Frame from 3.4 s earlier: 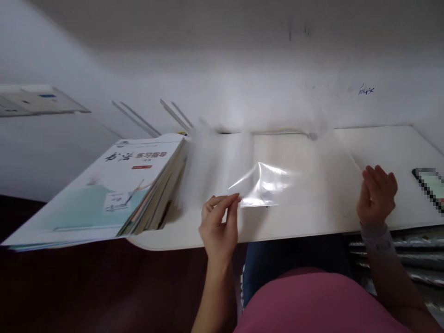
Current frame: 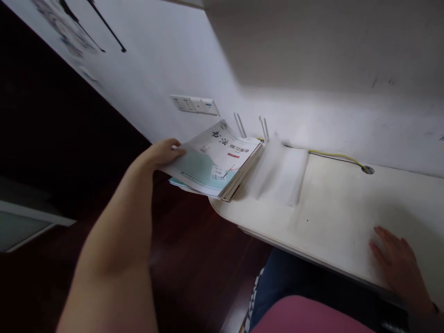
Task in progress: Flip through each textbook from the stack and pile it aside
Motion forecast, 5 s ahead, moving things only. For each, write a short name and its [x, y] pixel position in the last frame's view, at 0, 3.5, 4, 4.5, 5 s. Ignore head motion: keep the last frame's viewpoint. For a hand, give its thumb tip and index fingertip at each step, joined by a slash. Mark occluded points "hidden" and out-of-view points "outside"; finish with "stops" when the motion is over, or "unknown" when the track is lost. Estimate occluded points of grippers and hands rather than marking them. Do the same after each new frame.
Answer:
white and teal calligraphy textbook: [212, 157] [431, 222] [341, 207] [337, 209] [331, 208]
left hand: [190, 137]/[179, 149] [306, 208]/[304, 198] [303, 209]/[303, 198] [299, 211]/[304, 198] [296, 211]/[301, 198]
right hand: [375, 248]/[372, 230] outside [335, 224]/[326, 206] [312, 232]/[313, 216] [301, 241]/[307, 217]

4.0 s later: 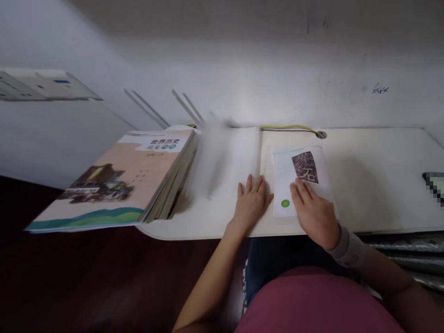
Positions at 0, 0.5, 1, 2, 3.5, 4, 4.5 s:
left hand: [268, 194]/[266, 182] [263, 198]/[266, 182] [260, 198]/[263, 183] [281, 211]/[268, 197] [322, 217]/[317, 187] [353, 222]/[352, 200] [366, 222]/[356, 200]
right hand: [299, 200]/[288, 185] [281, 214]/[279, 197] [272, 226]/[273, 200] [324, 227]/[319, 212] [335, 195]/[336, 207] [369, 206]/[365, 198] [368, 216]/[368, 198]

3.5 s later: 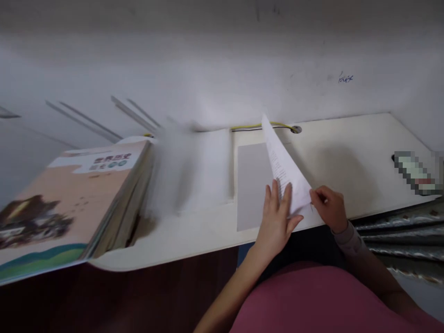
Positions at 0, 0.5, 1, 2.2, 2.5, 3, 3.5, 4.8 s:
clear plastic book cover: [291, 182] [291, 182] [295, 181] [298, 182] stops
white and teal calligraphy textbook: [271, 183] [284, 175] [287, 176] [293, 175] [294, 175] [295, 174] [295, 174] [289, 178]
left hand: [300, 215]/[291, 186] [333, 213]/[331, 193] [345, 212]/[335, 192] [353, 213]/[347, 191] unknown
right hand: [310, 192]/[313, 203] [346, 196]/[343, 188] [347, 206]/[346, 188] [351, 205]/[351, 187] [350, 206]/[349, 187] [350, 208]/[352, 187] [346, 211]/[347, 189] [339, 188]/[335, 171]

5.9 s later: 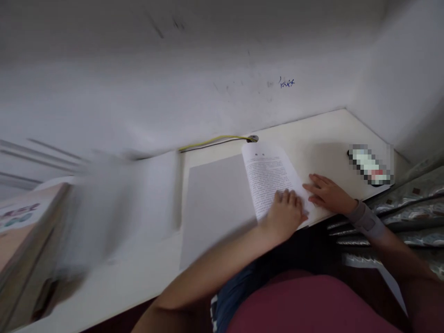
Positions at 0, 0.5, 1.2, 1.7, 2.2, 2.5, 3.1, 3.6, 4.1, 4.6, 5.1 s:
left hand: [306, 212]/[298, 195] [317, 227]/[309, 199] [320, 223]/[310, 195] [320, 223]/[311, 196] [325, 230]/[313, 201] [326, 234]/[315, 204] [303, 198]/[300, 187] [291, 164]/[283, 151] [290, 160]/[285, 149] [295, 177]/[287, 164] [303, 199]/[293, 177]
right hand: [311, 199]/[304, 187] [312, 207]/[309, 190] [324, 203]/[316, 186] [322, 200]/[322, 180] [319, 202]/[323, 183] [319, 201]/[323, 183] [306, 195]/[301, 182] [305, 196]/[301, 182] [305, 196]/[300, 183] [306, 195]/[302, 181] [320, 192]/[319, 175]

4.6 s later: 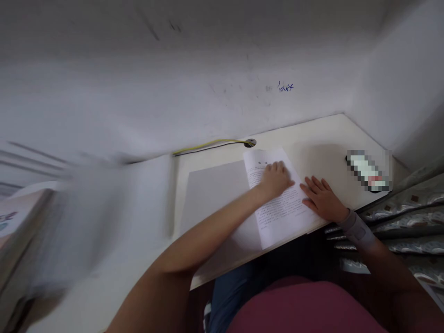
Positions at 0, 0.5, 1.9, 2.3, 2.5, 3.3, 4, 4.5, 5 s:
white and teal calligraphy textbook: [253, 201] [252, 200] [254, 198] [257, 195] [257, 195] [264, 193] [264, 194] [258, 196] [259, 197]
left hand: [293, 183]/[285, 169] [301, 205]/[290, 182] [304, 218]/[294, 191] [306, 217]/[298, 190] [308, 217]/[300, 189] [303, 210]/[299, 184] [212, 228]/[193, 211] [204, 238]/[181, 220] [205, 239]/[183, 220]
right hand: [304, 201]/[300, 186] [318, 198]/[318, 180] [320, 200]/[321, 181] unknown

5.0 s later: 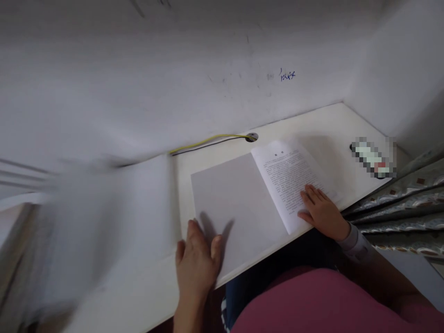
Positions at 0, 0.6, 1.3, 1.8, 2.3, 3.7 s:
white and teal calligraphy textbook: [268, 191] [270, 189] [271, 189] [272, 188] [274, 187] [278, 185]
left hand: [218, 236]/[192, 220] [225, 228]/[204, 211] [220, 230]/[194, 216] stops

